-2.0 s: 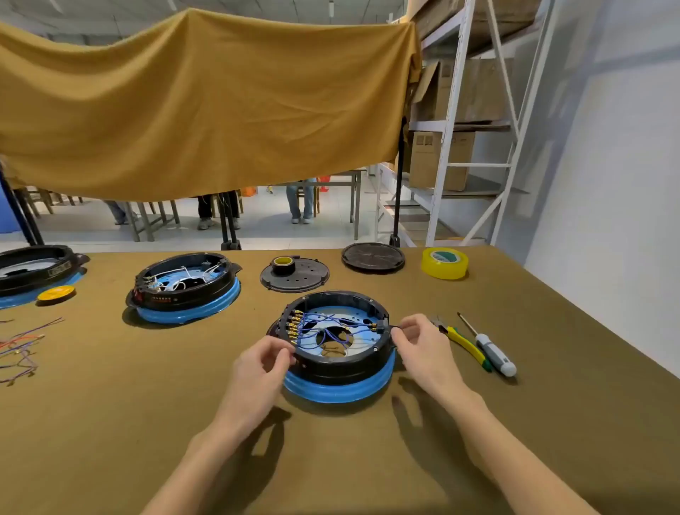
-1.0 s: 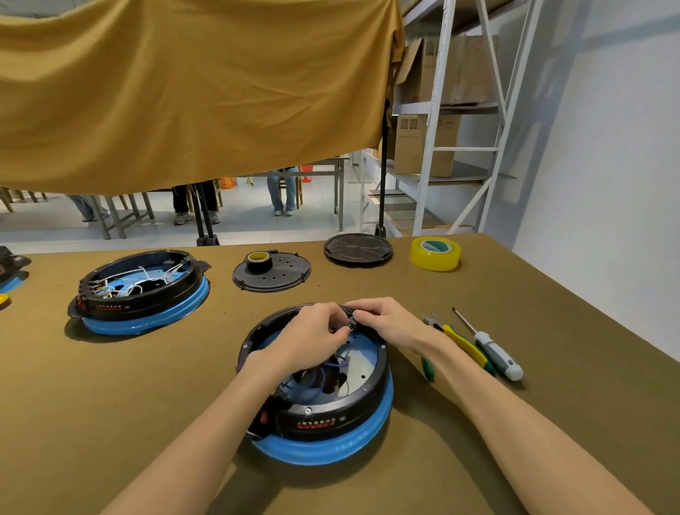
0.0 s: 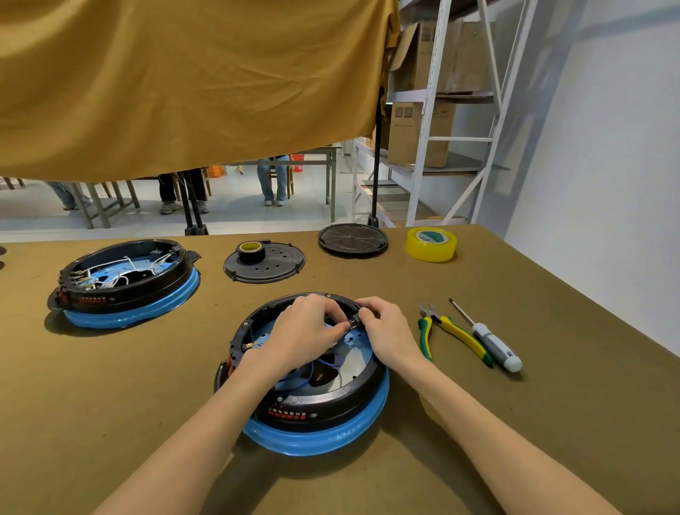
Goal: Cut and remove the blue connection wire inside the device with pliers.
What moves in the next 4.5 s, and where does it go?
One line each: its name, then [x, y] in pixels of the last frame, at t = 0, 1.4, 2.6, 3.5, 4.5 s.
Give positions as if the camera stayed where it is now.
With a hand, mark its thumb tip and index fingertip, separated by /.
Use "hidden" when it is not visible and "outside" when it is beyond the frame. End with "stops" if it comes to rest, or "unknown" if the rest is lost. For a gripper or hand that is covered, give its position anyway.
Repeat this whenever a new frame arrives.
round black and blue device with blue wiring: [308, 376] [306, 376] [302, 379] [300, 381] [338, 400]
left hand: [349, 319]/[350, 324] [351, 318]/[351, 316] [347, 322]/[346, 320] [342, 323]/[341, 322] [290, 319]/[308, 306]
right hand: [364, 306]/[354, 298] [364, 307]/[353, 300] [361, 308]/[350, 302] [360, 307]/[349, 300] [322, 318]/[329, 321]

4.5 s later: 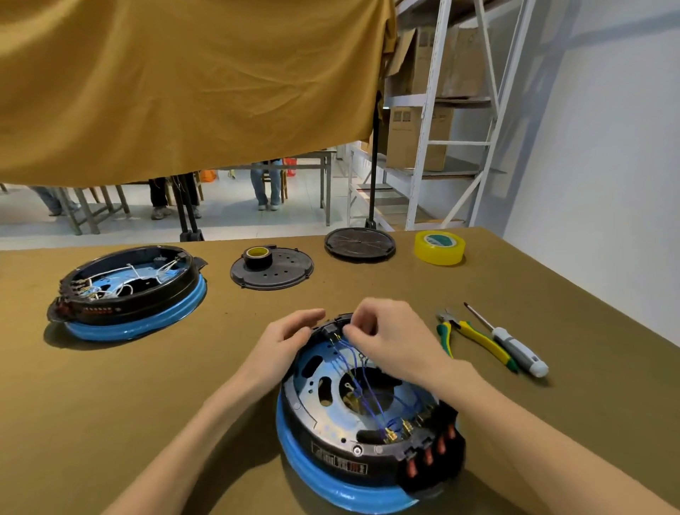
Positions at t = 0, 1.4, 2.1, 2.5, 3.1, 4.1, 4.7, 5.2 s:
round black and blue device with blue wiring: [367, 412] [376, 411] [378, 411] [378, 411] [377, 409] [377, 401] [374, 397] [376, 395]
yellow and green pliers: [467, 334] [467, 334] [467, 334] [467, 334] [467, 334] [467, 334] [442, 300] [410, 288]
left hand: [311, 327]/[329, 313] [309, 336]/[322, 327] [309, 335]/[328, 318] stops
right hand: [346, 325]/[353, 329] [343, 338]/[344, 346] [346, 338]/[349, 341] [346, 338]/[347, 342] [345, 340]/[347, 346] [391, 290]/[393, 295] [426, 297]/[445, 312] [399, 246]/[380, 274]

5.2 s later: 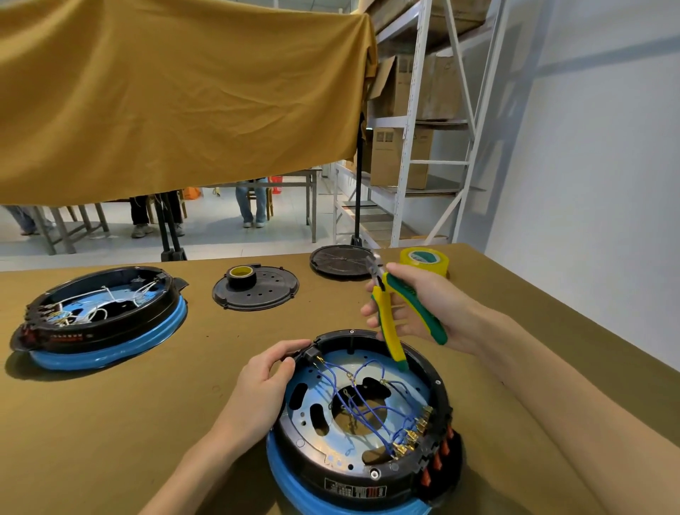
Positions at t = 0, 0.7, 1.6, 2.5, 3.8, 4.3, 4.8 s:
round black and blue device with blue wiring: [363, 419] [363, 428] [362, 432] [361, 434] [360, 426] stops
yellow and green pliers: [395, 308] [337, 378] [326, 379] [327, 382] [407, 305] [447, 340] [457, 381]
short blue wire piece: hidden hidden hidden hidden [375, 300] [418, 342] [414, 342]
right hand: [383, 265]/[365, 294] [329, 379]/[350, 360] [332, 376]/[349, 366] [329, 382]/[344, 364] [386, 300]/[392, 304] [428, 340]/[447, 337] [425, 338]/[446, 334]

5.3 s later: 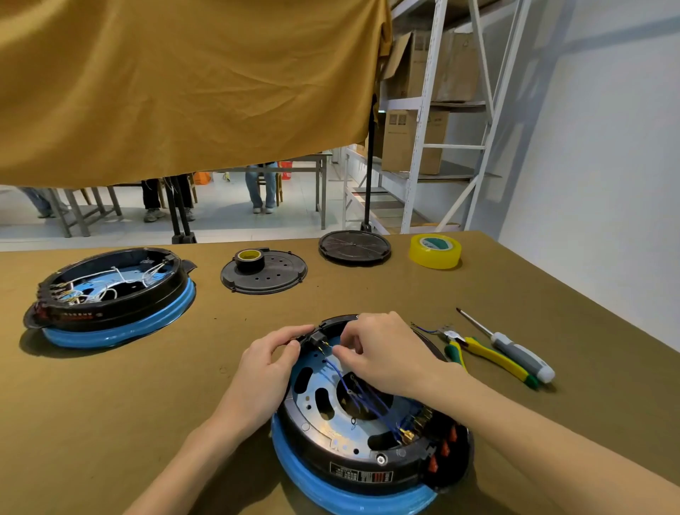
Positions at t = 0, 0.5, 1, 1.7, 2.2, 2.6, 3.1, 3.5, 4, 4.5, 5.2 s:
blue wire with brass terminal: hidden hidden hidden hidden hidden [381, 331] [444, 330] [440, 332] [417, 324] [399, 313] [403, 312]
right hand: [329, 343]/[342, 348] [332, 342]/[335, 355] [349, 298]/[346, 307] [319, 357]/[330, 364] [320, 342]/[333, 366] [352, 278]/[348, 296] [432, 301]/[438, 323] [442, 315]/[456, 331] [419, 330]/[425, 333] [397, 320]/[407, 326] [435, 344]/[456, 341]

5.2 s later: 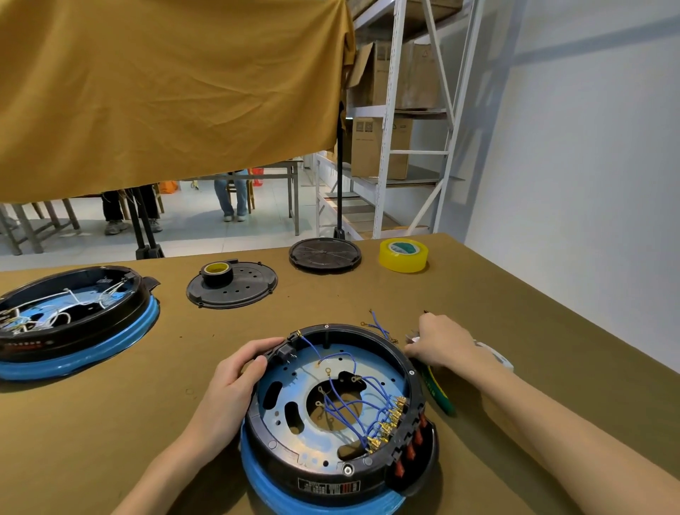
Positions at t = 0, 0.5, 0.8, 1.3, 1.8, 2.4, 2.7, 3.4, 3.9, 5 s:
round black and blue device with blue wiring: [336, 419] [333, 421] [337, 430] [334, 436] [335, 430] [335, 441] [336, 441] [339, 437] [340, 436] [340, 431]
left hand: [264, 354]/[286, 340] [260, 356]/[285, 329] [246, 360]/[258, 335] [273, 365]/[291, 340] [285, 333]/[298, 328] [288, 341]/[301, 335] [293, 346]/[312, 330] stops
right hand: [403, 347]/[423, 343] [354, 351]/[377, 351] [339, 343]/[333, 335] [362, 333]/[356, 339] [362, 317]/[372, 352] [317, 325]/[342, 352] [314, 343]/[331, 358] [314, 348]/[321, 363] [314, 350]/[322, 366] [303, 357]/[314, 370]

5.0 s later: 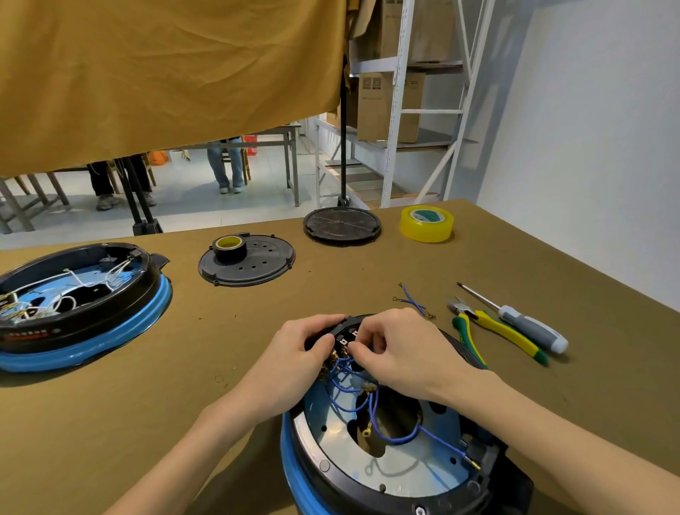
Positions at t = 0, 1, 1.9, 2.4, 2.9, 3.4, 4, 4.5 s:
short dark wire with terminal: hidden hidden hidden hidden hidden [327, 372] [429, 286] [414, 294]
left hand: [329, 329]/[352, 313] [322, 353]/[351, 333] [320, 356]/[351, 332] [322, 355]/[346, 328] [319, 363]/[352, 332] [322, 362]/[347, 327] [320, 343]/[341, 329] [318, 345]/[340, 329]
right hand: [347, 340]/[360, 355] [327, 354]/[349, 364] [330, 355]/[352, 368] [325, 355]/[339, 356] [320, 372]/[336, 379] [325, 372]/[336, 381] [402, 257]/[397, 261] [400, 291]/[402, 283]

